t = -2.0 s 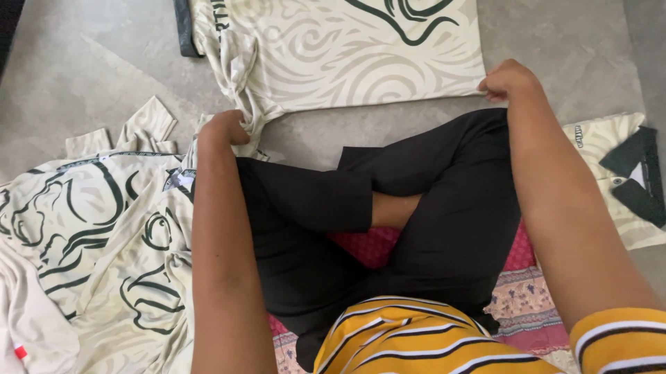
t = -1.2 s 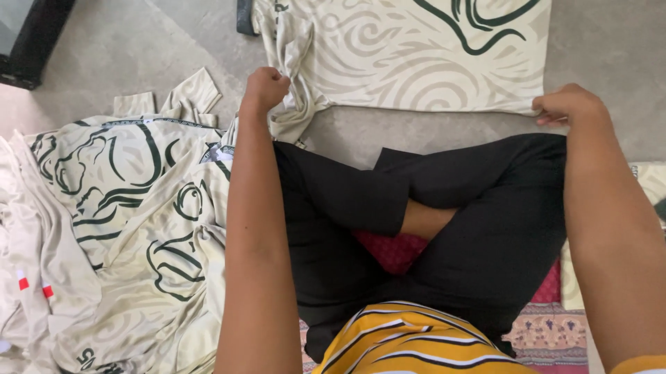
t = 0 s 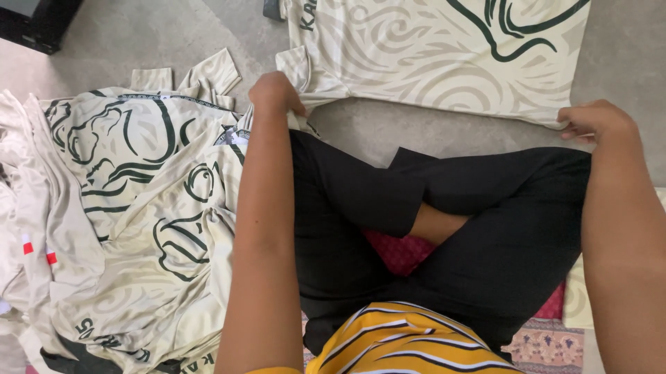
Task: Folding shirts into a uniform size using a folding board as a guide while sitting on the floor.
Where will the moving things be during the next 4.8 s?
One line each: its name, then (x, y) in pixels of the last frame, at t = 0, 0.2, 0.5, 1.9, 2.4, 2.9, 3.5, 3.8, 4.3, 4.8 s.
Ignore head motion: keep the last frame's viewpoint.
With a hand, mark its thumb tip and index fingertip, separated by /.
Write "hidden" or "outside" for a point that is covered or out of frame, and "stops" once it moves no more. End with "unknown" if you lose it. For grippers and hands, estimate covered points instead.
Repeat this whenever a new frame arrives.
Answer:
cream patterned long-sleeve shirt with dark collar: (432, 36) (431, 33) (429, 34) (429, 38) (429, 39) (428, 41) (432, 34) (428, 35) (423, 27) (429, 4)
left hand: (301, 116)/(283, 100) (282, 78)/(285, 73) (285, 57)/(285, 28) (302, 75)/(287, 43) (301, 123)/(289, 101) (289, 114)/(291, 84) (294, 108)/(294, 86) (288, 107)/(294, 85) (277, 81)/(281, 74) outside
right hand: (562, 122)/(565, 128) (560, 122)/(563, 129) (560, 122)/(563, 128) (560, 126)/(564, 132) (562, 126)/(565, 133) (571, 124)/(584, 106) (550, 140)/(560, 119) (566, 127)/(561, 119) (564, 112)/(559, 102) (577, 32)/(579, 27)

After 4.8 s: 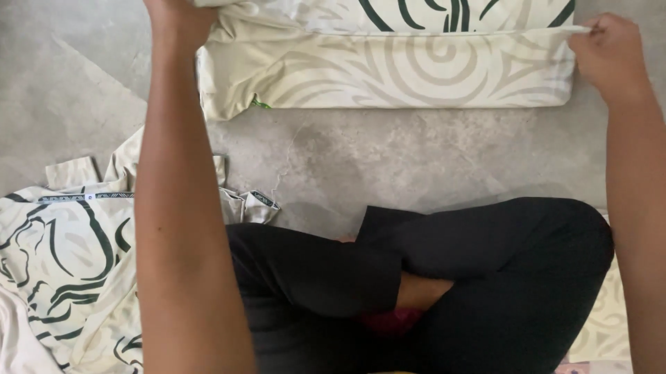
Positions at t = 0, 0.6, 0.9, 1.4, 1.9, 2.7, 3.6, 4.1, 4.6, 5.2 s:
cream patterned long-sleeve shirt with dark collar: (390, 31) (392, 20) (382, 20) (377, 27) (385, 38) (382, 44) (384, 50) stops
left hand: (224, 30)/outside (223, 90)/(202, 89) (197, 82)/(191, 77) (200, 100)/(197, 82) (212, 110)/(202, 105) (206, 102)/(198, 100) (205, 137)/(196, 103) (194, 134)/(181, 117) (333, 114)/(324, 79) (358, 125)/(355, 79)
right hand: (578, 41)/(579, 32) (558, 65)/(569, 67) (563, 57)/(561, 58) (560, 65)/(566, 64) (569, 81)/(567, 82) (533, 64)/(543, 44) (533, 69)/(542, 59) (534, 68)/(542, 59) (486, 75)/(489, 44) (395, 126)/(381, 90)

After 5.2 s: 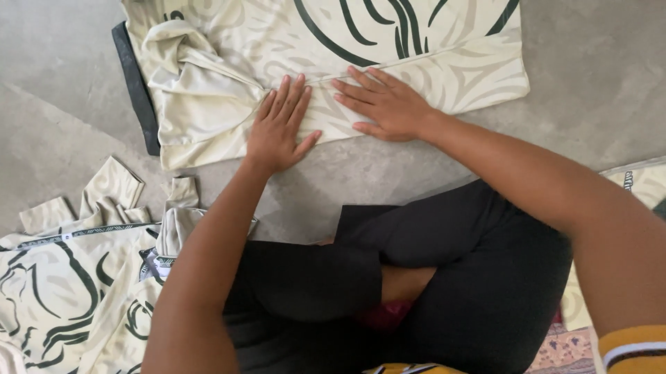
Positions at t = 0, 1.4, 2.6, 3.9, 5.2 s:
cream patterned long-sleeve shirt with dark collar: (333, 50) (333, 50) (333, 50) (333, 50) (340, 62)
left hand: (319, 131)/(308, 86) (315, 135)/(305, 89) (318, 134)/(308, 91) (321, 132)/(311, 88) (204, 184)/(179, 163)
right hand: (355, 126)/(336, 93) (404, 116)/(384, 81) (486, 94)/(479, 52) (477, 97)/(470, 55) (313, 177)/(315, 172)

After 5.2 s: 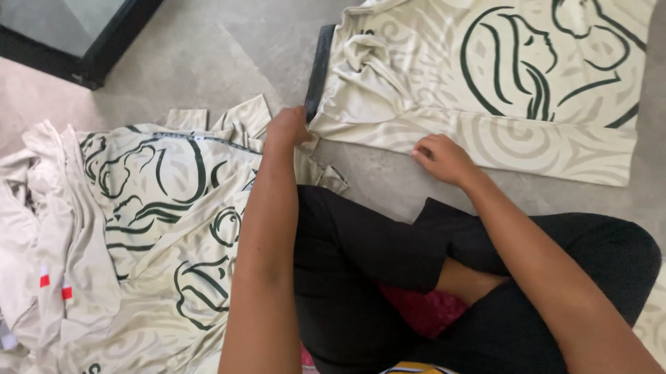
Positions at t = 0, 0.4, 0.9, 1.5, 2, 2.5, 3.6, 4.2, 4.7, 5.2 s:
cream patterned long-sleeve shirt with dark collar: (479, 78) (472, 67) (461, 65) (455, 65) (459, 59) (464, 57) (472, 67) stops
left hand: (314, 140)/(301, 118) (311, 111)/(297, 85) (320, 114)/(309, 99) (311, 97)/(313, 95) (314, 100)/(314, 97) (312, 100)/(309, 94) (341, 105)/(344, 90) (341, 84)/(342, 84) (339, 85)/(341, 84) (334, 107)/(336, 98)
right hand: (417, 156)/(417, 155) (415, 143)/(415, 143) (377, 71)/(377, 66) (388, 23)/(388, 27) (457, 102)/(476, 77) (539, 68)/(541, 44) (604, 112)/(625, 111) (638, 78)/(641, 76) (661, 62)/outside (599, 109)/(609, 98)

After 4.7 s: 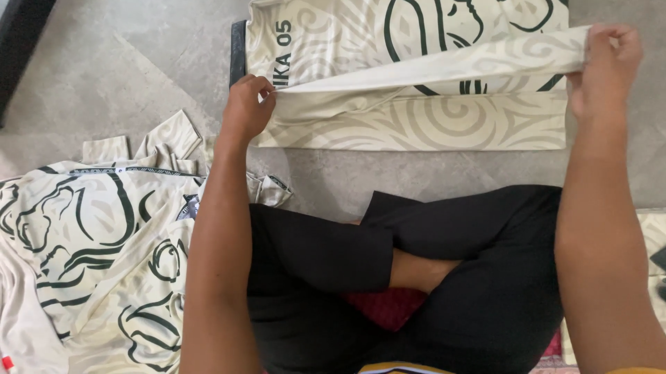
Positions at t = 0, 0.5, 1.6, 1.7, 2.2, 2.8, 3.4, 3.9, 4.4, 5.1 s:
cream patterned long-sleeve shirt with dark collar: (411, 57) (408, 54) (411, 56) (411, 55) (412, 61) (409, 68) stops
left hand: (270, 97)/(271, 96) (272, 120)/(271, 110) (247, 127)/(248, 114) (243, 128)/(248, 118) (247, 127)/(246, 123) (260, 134)/(267, 127) (248, 141)/(253, 132) (238, 142)/(242, 137) (261, 148)/(259, 134) (260, 138)/(266, 135)
right hand: (596, 32)/(602, 33) (543, 86)/(551, 73) (550, 106)/(545, 99) (544, 112)/(539, 104) (561, 113)/(556, 106) (556, 120)/(551, 111) (563, 128)/(557, 122) (569, 133)/(562, 125) (564, 122)/(561, 118) (572, 119)/(561, 106)

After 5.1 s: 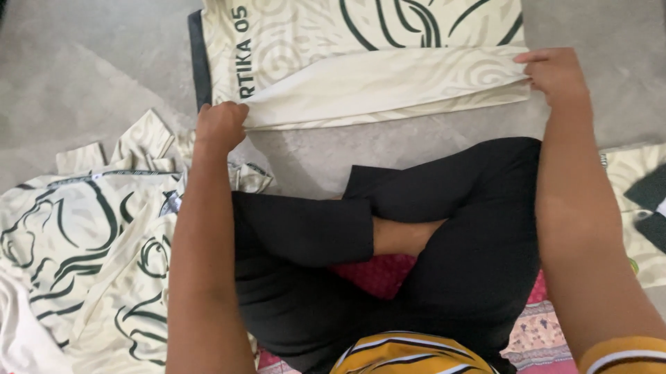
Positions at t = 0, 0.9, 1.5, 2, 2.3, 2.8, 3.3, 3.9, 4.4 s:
left hand: (231, 126)/(237, 122) (210, 130)/(204, 117) (200, 122)/(200, 117) (217, 118)/(214, 128) (216, 118)/(209, 124) (225, 117)/(213, 112) (257, 110)/(263, 114) (251, 119)/(257, 116) (299, 102)/(292, 76)
right hand: (529, 72)/(518, 60) (469, 61)/(472, 59) (399, 99)/(409, 106) (401, 100)/(412, 107) (401, 99)/(409, 105) (397, 104)/(408, 109) (406, 106)/(409, 105) (410, 106)/(409, 104) (386, 85)/(385, 75)

